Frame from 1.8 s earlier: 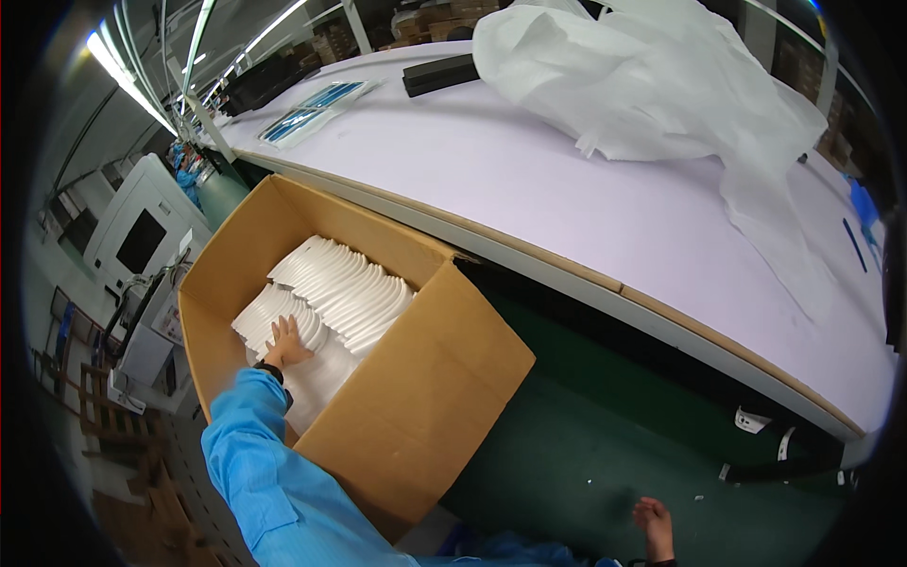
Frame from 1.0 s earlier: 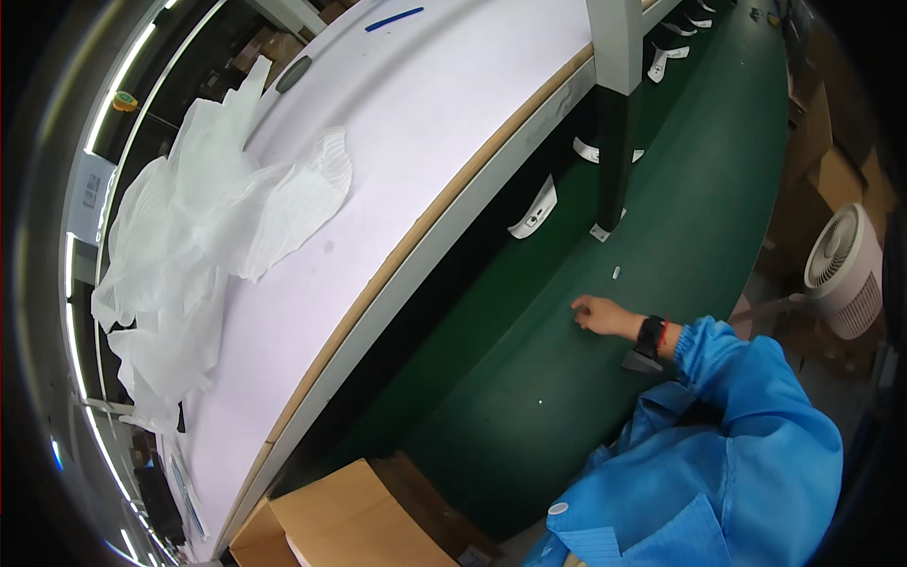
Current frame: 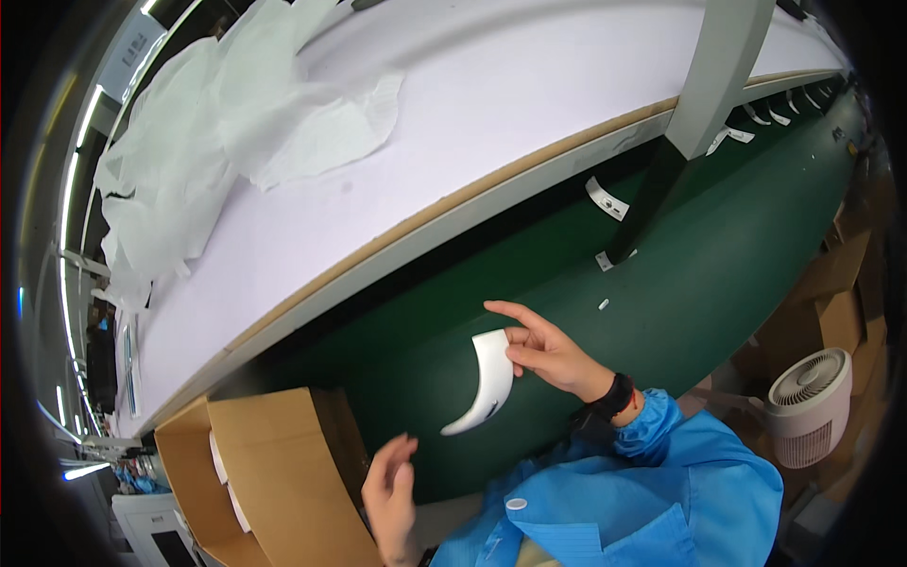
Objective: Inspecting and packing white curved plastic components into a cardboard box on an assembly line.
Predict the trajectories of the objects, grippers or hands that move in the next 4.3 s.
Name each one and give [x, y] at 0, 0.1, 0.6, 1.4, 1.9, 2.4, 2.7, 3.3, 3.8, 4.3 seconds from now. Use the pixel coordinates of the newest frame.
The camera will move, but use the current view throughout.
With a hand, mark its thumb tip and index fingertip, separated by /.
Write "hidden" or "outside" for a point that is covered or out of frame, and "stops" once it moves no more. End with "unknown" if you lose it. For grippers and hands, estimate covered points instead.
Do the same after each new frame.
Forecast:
white curved plastic component: [490, 383] [505, 417] [537, 384] [279, 330] [287, 353] [360, 369] [368, 390] [391, 398] [404, 397] [411, 404]
white curved plastic component: [607, 200] [607, 200] [607, 200] [581, 221] [541, 280] [545, 368] [542, 375] [556, 354] [552, 353] [544, 363]
left hand: [409, 465]/[406, 439] [452, 438]/[450, 406] [554, 423]/[564, 392] [370, 399]/[415, 365] [374, 412]/[420, 369] [429, 400]/[450, 366] [442, 408]/[455, 370] [451, 402]/[463, 366] [451, 394]/[464, 369] [442, 389]/[461, 372]
right hand: [508, 348]/[487, 308] [521, 366]/[487, 332] [549, 315]/[528, 351] [579, 234]/[587, 206] [511, 282]/[507, 278] [532, 342]/[503, 334] [532, 353]/[502, 347] [551, 329]/[517, 323] [556, 324]/[515, 326] [543, 335]/[506, 332]

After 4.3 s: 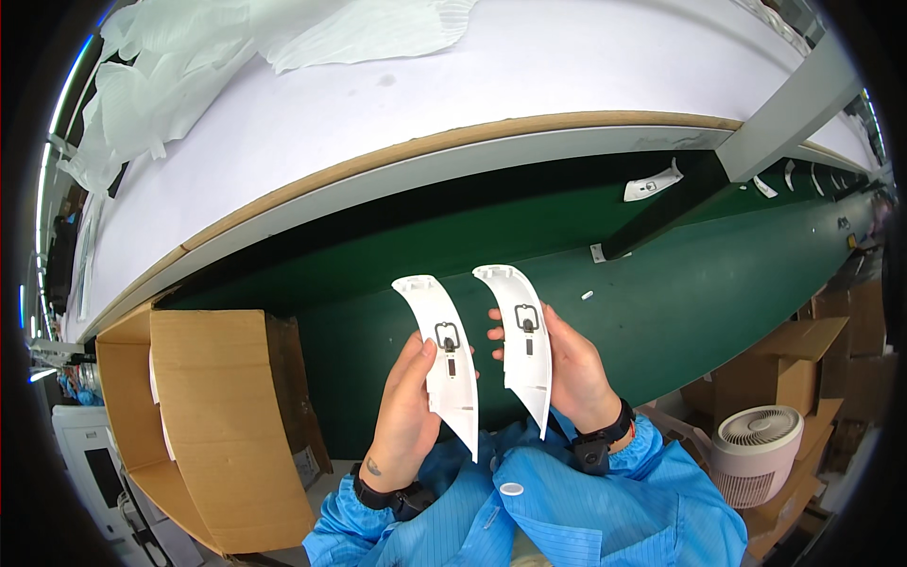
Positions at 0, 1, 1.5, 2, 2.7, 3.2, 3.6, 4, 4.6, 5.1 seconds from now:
white curved plastic component: [449, 356] [442, 364] [426, 393] [429, 384] [402, 356] [404, 354] [413, 354] [411, 357] [410, 377] [396, 382]
white curved plastic component: [526, 337] [454, 354] [439, 384] [443, 375] [416, 339] [414, 339] [436, 341] [437, 341] [424, 364] [407, 369]
white curved plastic component: [651, 186] [651, 186] [609, 193] [571, 199] [443, 304] [430, 330] [466, 318] [468, 314] [447, 356] [420, 361]
white curved plastic component: hidden [666, 169] [666, 169] [666, 169] [666, 169] [666, 169] [666, 169] [666, 169] [666, 169] [504, 200]
left hand: [424, 339]/[447, 325] [467, 354]/[455, 335] [445, 385]/[435, 370] [453, 376]/[442, 361] [416, 329]/[420, 311] [434, 336]/[413, 307] [449, 349]/[430, 316] [454, 354]/[435, 320] [439, 362]/[440, 345] [420, 368]/[425, 355]
right hand: [548, 307]/[506, 293] [487, 326]/[459, 317] [581, 198]/[585, 196] [557, 222]/[567, 210] [492, 353]/[483, 311] [463, 408]/[453, 344] [499, 366]/[484, 311] [517, 361]/[495, 310] [542, 233]/[548, 214] [506, 243]/[509, 229]

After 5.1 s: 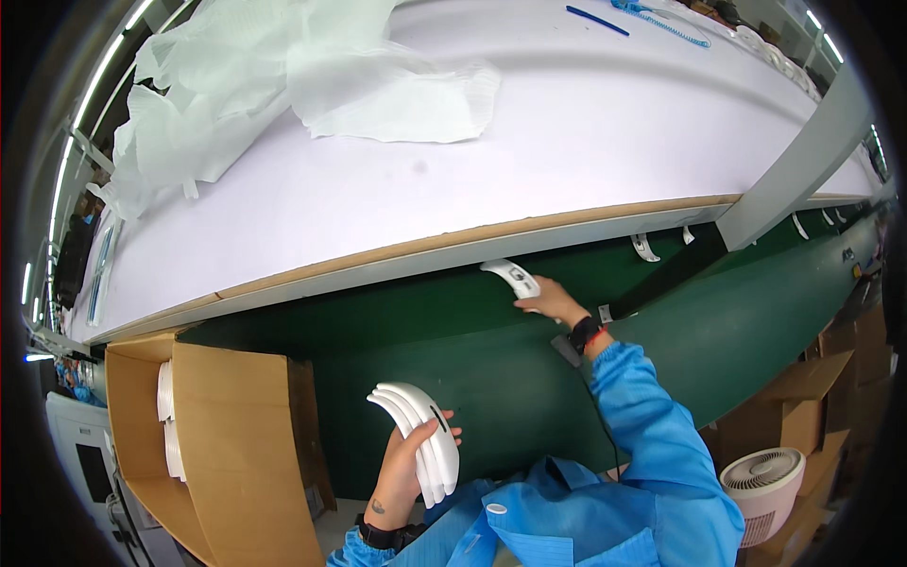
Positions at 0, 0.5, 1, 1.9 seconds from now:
white curved plastic component: [408, 432] [426, 412] [438, 405] [438, 430]
white curved plastic component: [421, 422] [441, 402] [453, 397] [450, 424]
white curved plastic component: [438, 420] [459, 395] [465, 389] [462, 420]
white curved plastic component: [516, 278] [517, 368] [466, 403] [495, 398]
white curved plastic component: [645, 248] [645, 248] [645, 248] [588, 263]
left hand: [432, 422]/[437, 409] [460, 403]/[456, 380] [478, 401]/[459, 377] [471, 433]/[461, 413]
right hand: [516, 304]/[519, 290] [521, 339]/[479, 341] [495, 388]/[470, 362] [591, 264]/[599, 262]

